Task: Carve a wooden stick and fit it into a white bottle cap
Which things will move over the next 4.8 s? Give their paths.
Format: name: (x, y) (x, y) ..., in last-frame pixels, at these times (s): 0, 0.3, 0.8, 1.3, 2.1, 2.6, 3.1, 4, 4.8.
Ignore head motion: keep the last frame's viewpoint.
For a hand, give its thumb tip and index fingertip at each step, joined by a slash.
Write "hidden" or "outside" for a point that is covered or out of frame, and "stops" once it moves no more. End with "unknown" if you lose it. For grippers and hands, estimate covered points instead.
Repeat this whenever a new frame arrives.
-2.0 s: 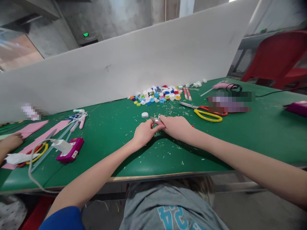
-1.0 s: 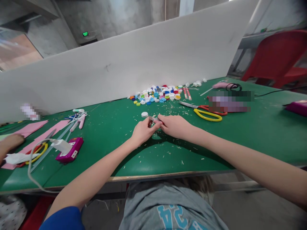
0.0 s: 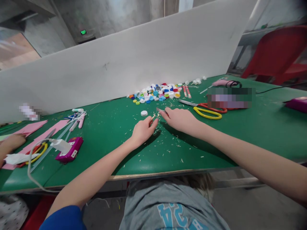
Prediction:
red utility knife: (164, 114) (161, 115) (159, 118) stops
left hand: (158, 120)/(150, 126) (154, 118)/(152, 125) (151, 116)/(150, 126) (158, 119)/(154, 124) (162, 122)/(155, 125) (161, 121)/(157, 125) (162, 121)/(154, 126) (160, 120)/(151, 126) (161, 120)/(149, 127)
right hand: (161, 113)/(168, 115) (157, 116)/(163, 119) (154, 118)/(160, 122) (154, 120)/(160, 122) (155, 120)/(161, 123) (159, 120)/(162, 120) (157, 120)/(162, 121) (158, 120)/(161, 121) (160, 120)/(163, 122)

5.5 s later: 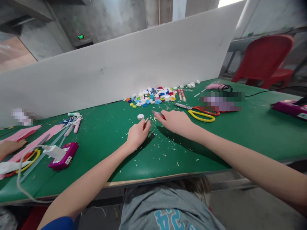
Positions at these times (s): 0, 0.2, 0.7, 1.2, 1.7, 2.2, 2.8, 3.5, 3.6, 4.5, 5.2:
red utility knife: (161, 116) (158, 118) (155, 121) stops
left hand: (150, 121)/(145, 129) (147, 121)/(147, 127) (149, 122)/(149, 126) (148, 123)/(148, 127) (155, 126)/(149, 128) (156, 124)/(150, 130) (157, 125)/(152, 128) (157, 125)/(150, 129) (157, 125)/(149, 130) stops
right hand: (156, 115)/(164, 119) (153, 118)/(161, 121) (150, 123)/(158, 126) (150, 122)/(158, 125) (150, 123)/(157, 125) (155, 123)/(159, 122) (154, 125)/(156, 126) (153, 122)/(158, 126) (152, 123)/(158, 127) (155, 123)/(158, 124) (155, 123)/(159, 123)

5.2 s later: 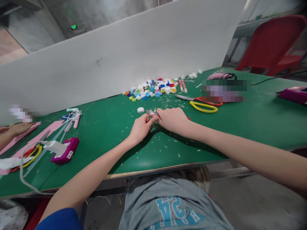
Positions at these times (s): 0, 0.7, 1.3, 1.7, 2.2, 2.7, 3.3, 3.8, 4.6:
red utility knife: (156, 114) (161, 107) (156, 113) (156, 113) (156, 112) (155, 114) (155, 114) (156, 113) (163, 104)
thin wooden stick: (148, 117) (149, 111) (149, 113) (149, 112) (149, 113) (148, 116) (148, 116) (149, 116) (149, 111)
left hand: (157, 116)/(147, 123) (150, 112)/(145, 121) (150, 113)/(151, 118) (150, 113)/(150, 119) (150, 114)/(150, 121) (159, 118)/(151, 120) (158, 117)/(155, 121) (158, 115)/(152, 121) (151, 112)/(146, 122)
right hand: (156, 116)/(160, 116) (157, 106)/(165, 110) (150, 113)/(158, 117) (151, 113)/(159, 117) (150, 112)/(159, 117) (153, 116)/(157, 117) (160, 116)/(159, 116) (156, 113)/(162, 115) (159, 103)/(167, 108)

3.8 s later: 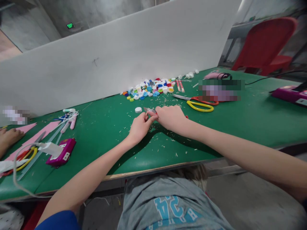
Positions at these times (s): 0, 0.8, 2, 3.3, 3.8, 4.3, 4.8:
red utility knife: (154, 112) (161, 104) (153, 114) (154, 114) (157, 108) (152, 110) (152, 112)
left hand: (156, 115)/(150, 121) (148, 112)/(144, 122) (155, 117)/(146, 122) (155, 115)/(145, 124) (149, 111)/(143, 122) (147, 111)/(144, 122) (147, 109)/(142, 121)
right hand: (154, 113)/(160, 115) (156, 103)/(164, 108) (149, 115)/(157, 116) (153, 115)/(158, 117) (153, 107)/(162, 113) (147, 111)/(155, 116) (146, 112)/(155, 116)

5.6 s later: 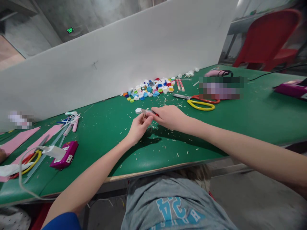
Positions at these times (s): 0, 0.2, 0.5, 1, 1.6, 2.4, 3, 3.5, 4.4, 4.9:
red utility knife: (152, 113) (152, 113) (153, 112) (153, 112) (153, 112) (153, 112) (153, 112) (160, 101) (153, 111) (153, 113)
left hand: (153, 115)/(147, 121) (156, 117)/(147, 121) (154, 116)/(149, 120) (153, 114)/(150, 119) (153, 114)/(149, 121) (153, 113)/(150, 121) (153, 113)/(149, 122) (147, 110)/(145, 122) (149, 113)/(149, 119) (149, 114)/(150, 118)
right hand: (147, 114)/(155, 116) (148, 115)/(155, 116) (151, 114)/(156, 114) (151, 112)/(156, 113) (152, 112)/(157, 113) (153, 114)/(157, 113) (156, 113)/(158, 113) (159, 102)/(163, 101) (148, 111)/(157, 114) (148, 114)/(157, 115)

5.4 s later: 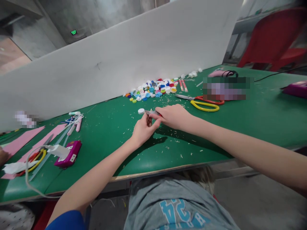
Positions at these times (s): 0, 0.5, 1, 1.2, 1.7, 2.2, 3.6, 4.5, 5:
red utility knife: (155, 114) (156, 113) (157, 113) (167, 101) (158, 109) (155, 114) (156, 114) (160, 105) (156, 111)
thin wooden stick: (149, 117) (149, 117) (149, 116) (153, 115) (151, 113) (149, 114) (149, 116) (154, 112) (150, 114)
left hand: (159, 119)/(152, 121) (159, 118)/(154, 122) (159, 117)/(150, 123) (156, 117)/(146, 125) (150, 115)/(151, 121) (149, 116)/(151, 120) (156, 115)/(153, 122) (154, 114)/(149, 124) (152, 113)/(150, 122)
right hand: (152, 115)/(160, 115) (159, 115)/(162, 115) (159, 114)/(161, 115) (162, 100)/(171, 107) (153, 109)/(160, 111) (151, 115)/(159, 117) (157, 115)/(160, 116) (156, 105)/(164, 109) (152, 111)/(159, 114)

